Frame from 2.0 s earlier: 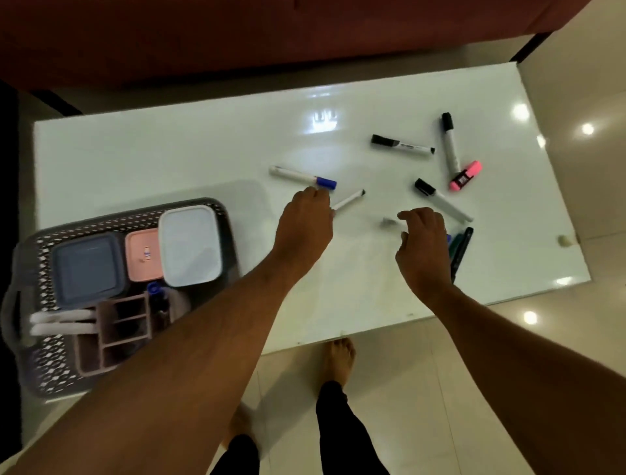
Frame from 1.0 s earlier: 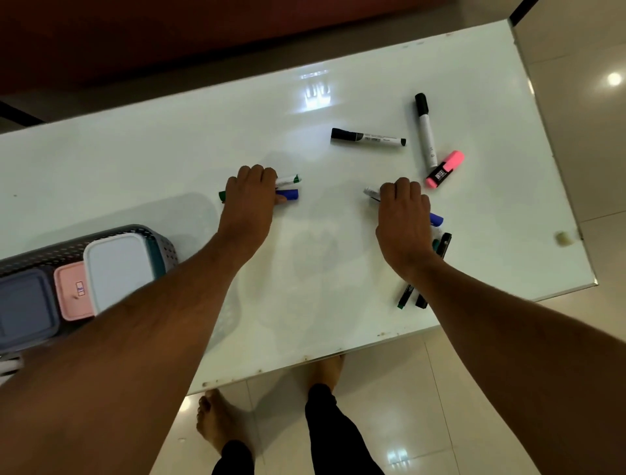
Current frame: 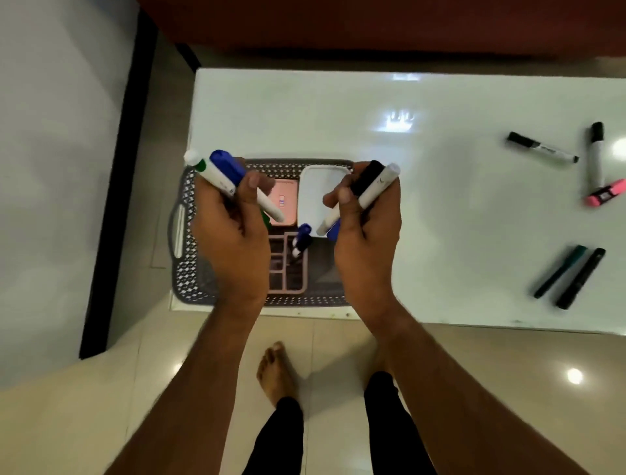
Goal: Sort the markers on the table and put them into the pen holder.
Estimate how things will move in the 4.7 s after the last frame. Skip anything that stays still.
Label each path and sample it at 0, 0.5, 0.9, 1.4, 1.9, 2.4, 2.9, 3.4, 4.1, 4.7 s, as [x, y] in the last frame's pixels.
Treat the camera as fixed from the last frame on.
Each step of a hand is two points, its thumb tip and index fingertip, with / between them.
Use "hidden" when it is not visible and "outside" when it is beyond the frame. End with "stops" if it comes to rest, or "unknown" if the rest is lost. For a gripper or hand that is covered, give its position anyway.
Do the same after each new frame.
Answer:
white marker with green cap: [223, 183] [183, 263] [203, 273] [202, 266] [198, 266] [225, 256] [223, 256] stops
white marker with blue cap: [246, 184] [199, 258] [217, 267] [218, 266] [224, 246] stops
slim white marker with blue cap: [370, 194] [324, 259] [321, 254] [298, 269] [318, 264] [330, 256] [327, 259] [308, 262] [301, 271] [296, 277]
white marker with black cap: [349, 198] [302, 254] [290, 255] [288, 250] [296, 244] stops
left hand: [245, 156]/[237, 155] [204, 251]/[190, 246] [222, 264]/[199, 253] [203, 265]/[204, 251] [204, 265]/[204, 252] [226, 262]/[200, 248] [230, 259]/[202, 246] [229, 259]/[209, 244] [225, 259]/[199, 245] [353, 173]/[324, 153]
right hand: [353, 189]/[354, 175] [306, 245]/[314, 235] [298, 249]/[306, 236] [312, 246]/[312, 237] [332, 262]/[331, 245] [316, 254]/[343, 238] [328, 255]/[329, 263] [296, 256]/[299, 263] [282, 253]/[308, 244] [464, 212]/[474, 216]

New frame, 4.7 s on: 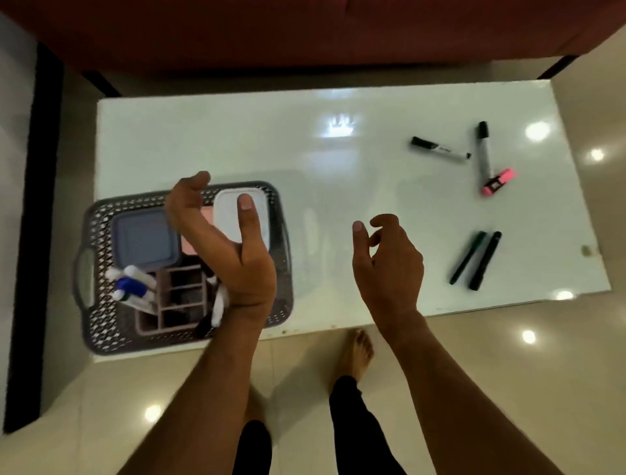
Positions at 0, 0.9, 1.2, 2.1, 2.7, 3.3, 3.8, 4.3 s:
slim white marker with black cap: [440, 149] [449, 152] [446, 148] [468, 245] [335, 184] [127, 297] [163, 306] [172, 314]
thick white marker with black cap: [485, 152] [503, 139] [499, 131] [510, 247] [419, 190] [170, 232] [152, 247] [162, 258]
dark green pen: [468, 258] [468, 258] [468, 258] [472, 239] [342, 166] [126, 275] [174, 293] [184, 311]
black marker: [485, 261] [485, 261] [485, 261] [491, 250] [399, 192] [166, 232] [150, 253] [156, 262]
left hand: [243, 201]/[211, 186] [450, 133]/[437, 152] [458, 141]/[450, 150] [476, 253]/[460, 252] [345, 192]/[349, 180] [147, 301]/[132, 281] [180, 311]/[167, 286] [192, 318]/[185, 302]
right hand: [360, 222]/[374, 223] [500, 146]/[500, 146] [494, 148]/[493, 140] [493, 256]/[496, 256] [403, 191]/[402, 177] [169, 243]/[152, 218] [162, 268]/[142, 247] [178, 272]/[146, 256]

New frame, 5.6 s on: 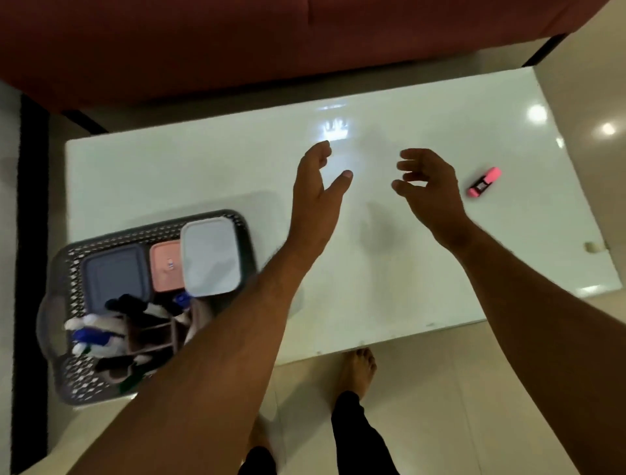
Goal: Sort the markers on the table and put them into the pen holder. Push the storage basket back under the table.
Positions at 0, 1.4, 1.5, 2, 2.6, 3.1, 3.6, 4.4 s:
white marker with green cap: [98, 350] [98, 350] [98, 350] [98, 350] [98, 350] [98, 350] [98, 350] [122, 348]
white marker with blue cap: [100, 338] [100, 338] [100, 338] [100, 338] [100, 338] [100, 338] [100, 338] [118, 329]
white marker with black cap: [177, 310] [177, 310] [177, 310] [177, 310] [177, 310] [177, 310] [177, 310] [194, 303]
slim white marker with black cap: [122, 362] [122, 362] [122, 362] [122, 362] [122, 362] [122, 362] [122, 362] [135, 362]
thick white marker with black cap: [145, 307] [145, 307] [145, 307] [145, 307] [145, 307] [145, 307] [145, 307] [161, 302]
black marker: [122, 307] [122, 307] [122, 307] [122, 307] [122, 307] [122, 307] [122, 307] [151, 301]
pink highlighter: [483, 182] [382, 185] [343, 189] [134, 270] [141, 332] [131, 337] [122, 342] [145, 337]
grey perforated storage basket: [152, 306] [152, 306] [152, 306] [152, 306] [152, 306] [152, 306] [152, 306] [169, 302]
left hand: [347, 175]/[329, 148] [373, 187]/[372, 177] [330, 193]/[336, 179] [116, 284]/[116, 265] [107, 340]/[110, 310] [91, 341]/[90, 312] [15, 326]/outside [73, 343]/[80, 321]
right hand: [396, 188]/[402, 161] [376, 185]/[393, 158] [334, 192]/[349, 163] [128, 287]/[119, 262] [148, 337]/[130, 315] [134, 316]/[122, 305] [233, 282]/[243, 255] [265, 296]/[256, 281]

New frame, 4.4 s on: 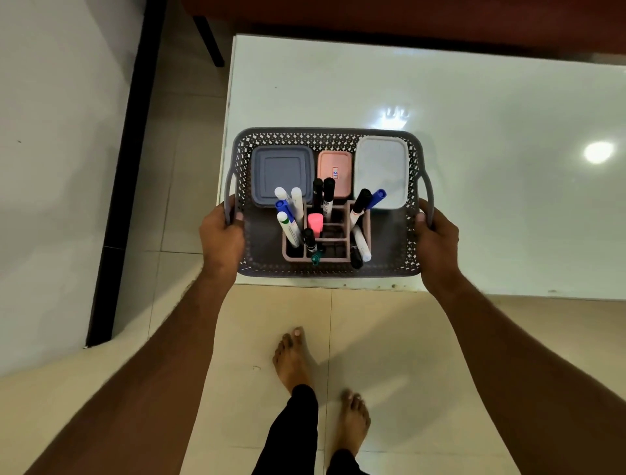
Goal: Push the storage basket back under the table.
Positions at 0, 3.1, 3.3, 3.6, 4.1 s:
grey perforated storage basket: [329, 203] [326, 271] hidden hidden hidden
left hand: [237, 216]/[242, 200] [280, 384]/[275, 377] [285, 394]/[279, 385] [281, 388]/[275, 379] [269, 376]/[262, 366]

